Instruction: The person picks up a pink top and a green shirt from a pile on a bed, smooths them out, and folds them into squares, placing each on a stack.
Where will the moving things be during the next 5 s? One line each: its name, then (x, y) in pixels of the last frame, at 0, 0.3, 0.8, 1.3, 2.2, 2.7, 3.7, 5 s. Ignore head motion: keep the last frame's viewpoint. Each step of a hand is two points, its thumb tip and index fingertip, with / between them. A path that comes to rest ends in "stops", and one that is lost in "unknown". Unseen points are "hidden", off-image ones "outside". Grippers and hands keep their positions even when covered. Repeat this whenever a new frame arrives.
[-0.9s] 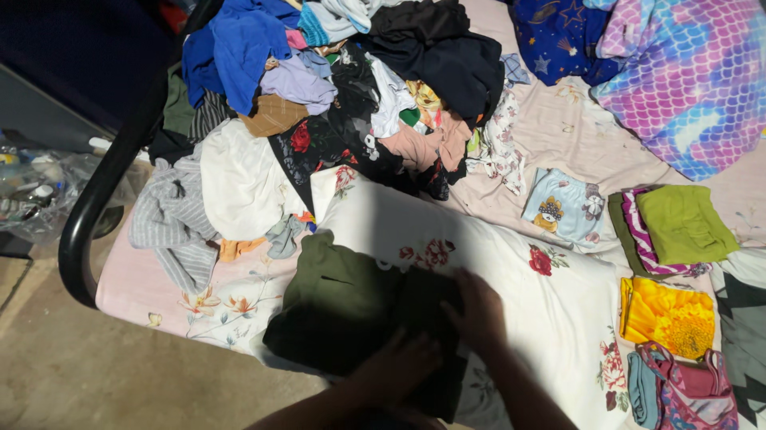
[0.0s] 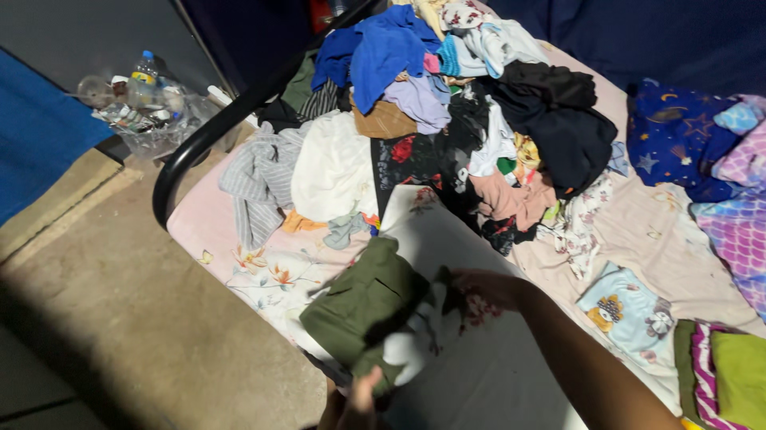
dark green printed T-shirt: (377, 313) (374, 304) (362, 309) (362, 301) (528, 341) (482, 356) outside hidden
left hand: (356, 361)/(367, 346) (315, 321)/(349, 314) (319, 337)/(308, 321) (343, 310)/(308, 302) (478, 325)/(503, 341) (446, 349)/(448, 322) outside (465, 213)/(486, 193)
right hand: (460, 285)/(447, 275) (411, 261)/(405, 247) (387, 257)/(386, 253) (377, 284)/(405, 239) (463, 360)/(485, 340) (523, 391)/(532, 386) outside (530, 277)/(550, 265)

